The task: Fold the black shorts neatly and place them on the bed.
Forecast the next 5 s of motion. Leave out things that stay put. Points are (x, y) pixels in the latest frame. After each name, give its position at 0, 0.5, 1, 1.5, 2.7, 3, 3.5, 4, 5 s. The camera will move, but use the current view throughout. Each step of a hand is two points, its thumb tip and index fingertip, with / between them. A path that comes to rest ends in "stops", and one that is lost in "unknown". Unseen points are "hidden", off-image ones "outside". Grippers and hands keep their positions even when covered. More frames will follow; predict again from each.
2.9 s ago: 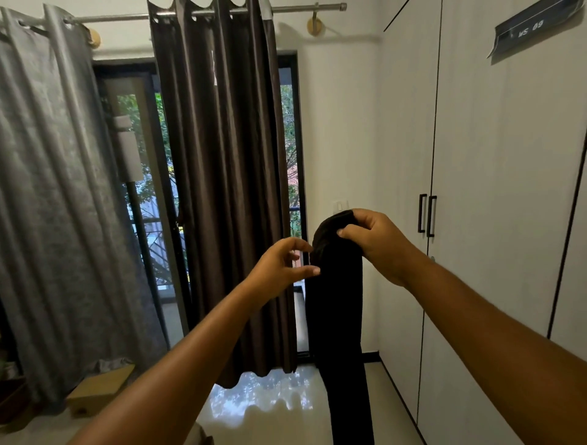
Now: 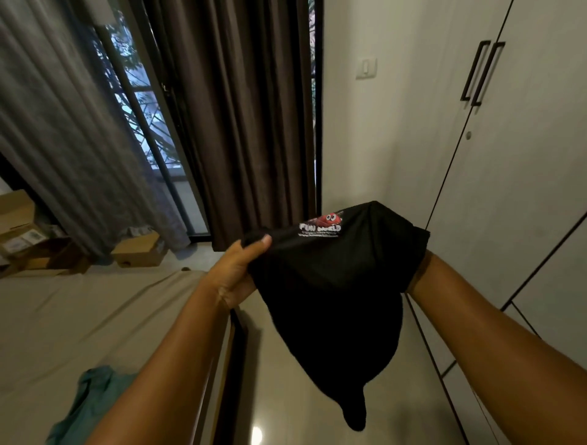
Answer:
black drawstring shorts: (335, 294) (318, 285) (303, 288) (269, 301) (256, 290) (257, 293) (170, 272) (64, 218) (149, 293)
left hand: (272, 241)/(282, 234) (261, 241)/(268, 220) (239, 226)/(250, 224) (220, 257)/(228, 252) (206, 256)/(202, 246) (200, 268)/(195, 263) (94, 248)/(97, 247) outside (128, 332)/(130, 333)
right hand: (380, 235)/(371, 241) (369, 246)/(360, 246) (357, 222)/(328, 240) (297, 259)/(289, 254) (271, 235)/(285, 232) (262, 247)/(263, 239) (168, 221)/(169, 220) (94, 187)/(98, 188) (181, 277)/(180, 282)

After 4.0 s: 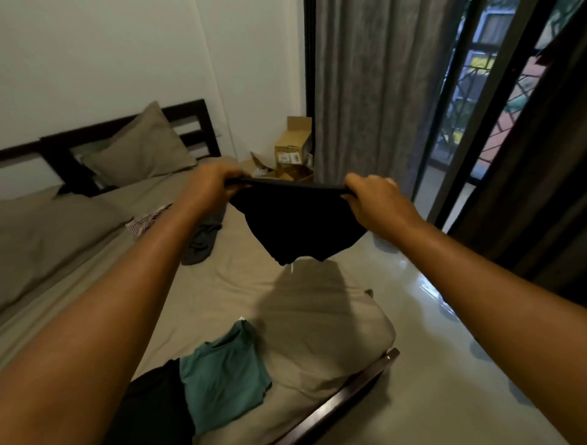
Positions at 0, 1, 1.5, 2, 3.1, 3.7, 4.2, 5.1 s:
black drawstring shorts: (298, 218) (318, 318) (311, 297) (311, 301) (316, 318) (315, 320) (313, 320) outside
left hand: (242, 194)/(248, 185) (277, 344)/(277, 346) (272, 278)/(262, 271) (303, 334)/(297, 314) (281, 309)/(271, 306) (294, 322)/(286, 339) (290, 334)/(281, 332) outside
right hand: (347, 199)/(350, 201) (357, 330)/(352, 332) (332, 272)/(333, 258) (329, 339)/(328, 312) (344, 302)/(349, 297) (335, 315)/(345, 329) (337, 316)/(338, 314) outside

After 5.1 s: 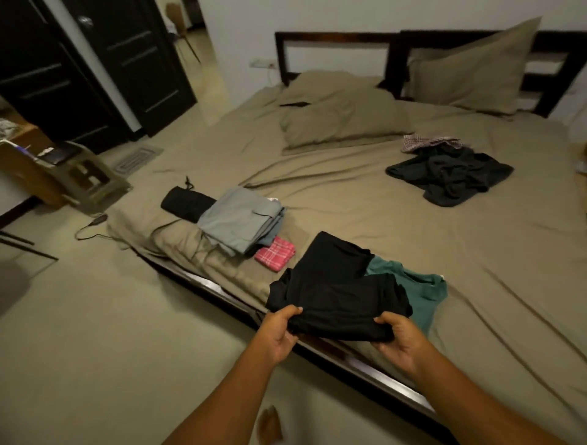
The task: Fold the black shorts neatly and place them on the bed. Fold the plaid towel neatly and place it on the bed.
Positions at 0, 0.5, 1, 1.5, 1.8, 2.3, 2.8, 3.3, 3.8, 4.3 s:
black drawstring shorts: (338, 307) (235, 262) (197, 218) (178, 194) (184, 196) (176, 193) (175, 197) (175, 197) hidden hidden
left hand: (304, 313)/(305, 301) (205, 267)/(206, 255) (173, 221)/(171, 214) (158, 191)/(160, 190) (167, 193)/(170, 192) (162, 196)/(153, 197) (200, 203)/(209, 185) (259, 243)/(274, 222) (357, 229)/(359, 213) (407, 226)/(408, 205)
right hand: (374, 324)/(368, 306) (257, 271)/(268, 259) (215, 226)/(223, 219) (191, 202)/(203, 200) (195, 204)/(208, 206) (190, 199)/(202, 205) (206, 212)/(229, 213) (265, 257)/(297, 265) (359, 238)/(387, 241) (424, 218)/(442, 211)

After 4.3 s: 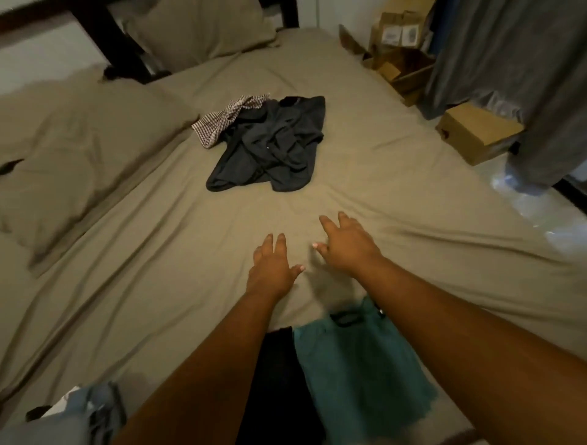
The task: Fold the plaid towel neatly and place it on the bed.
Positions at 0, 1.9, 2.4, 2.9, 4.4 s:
maroon and white checked towel: (222, 119) (226, 120) (239, 124) (307, 209) outside
right hand: (313, 241)/(322, 212) (250, 157)/(224, 123) (243, 155)/(236, 133) (317, 214)/(325, 212) unknown

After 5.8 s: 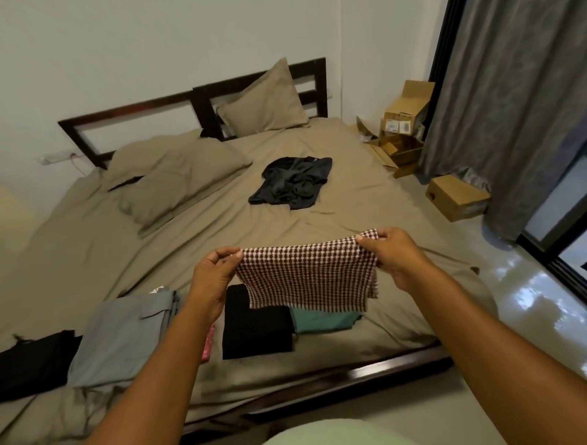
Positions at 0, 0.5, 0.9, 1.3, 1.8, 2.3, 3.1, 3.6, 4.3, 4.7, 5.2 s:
maroon and white checked towel: (310, 275) (270, 283) (226, 277) (239, 321) (247, 312) (253, 315) (244, 312) (234, 280) (235, 333) (194, 328) (191, 327)
left hand: (240, 256)/(239, 250) (206, 261)/(206, 260) (176, 262)/(176, 264) (192, 346)/(189, 345) (209, 301)/(205, 298) (255, 314)/(255, 294) (245, 298)/(247, 304) (223, 294)/(225, 293) (223, 332)/(218, 332) (184, 336)/(176, 326) (191, 350)/(188, 321)
right hand: (356, 236)/(362, 236) (317, 249)/(323, 251) (274, 253)/(279, 254) (283, 351)/(276, 345) (287, 297)/(293, 292) (254, 326)/(254, 330) (251, 302)/(254, 304) (245, 292)/(243, 296) (242, 336)/(252, 335) (201, 332)/(204, 328) (205, 324)/(219, 305)

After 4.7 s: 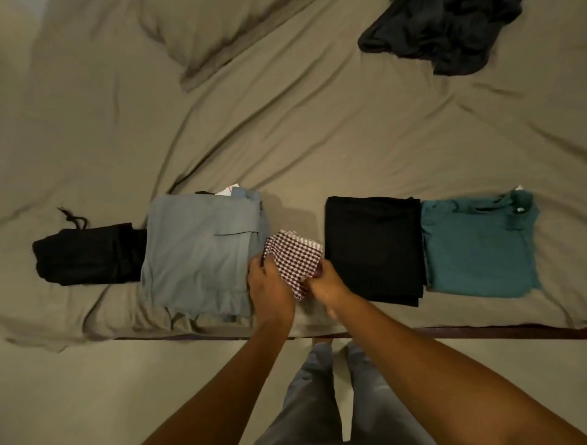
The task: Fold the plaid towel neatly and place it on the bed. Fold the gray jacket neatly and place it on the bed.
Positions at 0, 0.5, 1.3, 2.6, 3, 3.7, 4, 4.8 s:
dark gray jacket: (442, 32) (442, 32) (442, 32) (484, 50) (530, 111) outside outside outside
left hand: (283, 272)/(270, 255) (295, 293)/(286, 251) (462, 126)/(433, 89) (483, 154)/(486, 160) (509, 162)/(468, 202) outside outside unknown
right hand: (305, 269)/(304, 259) (321, 272)/(336, 241) (485, 130)/(515, 102) (486, 117)/(466, 123) (500, 146)/(496, 147) outside outside unknown

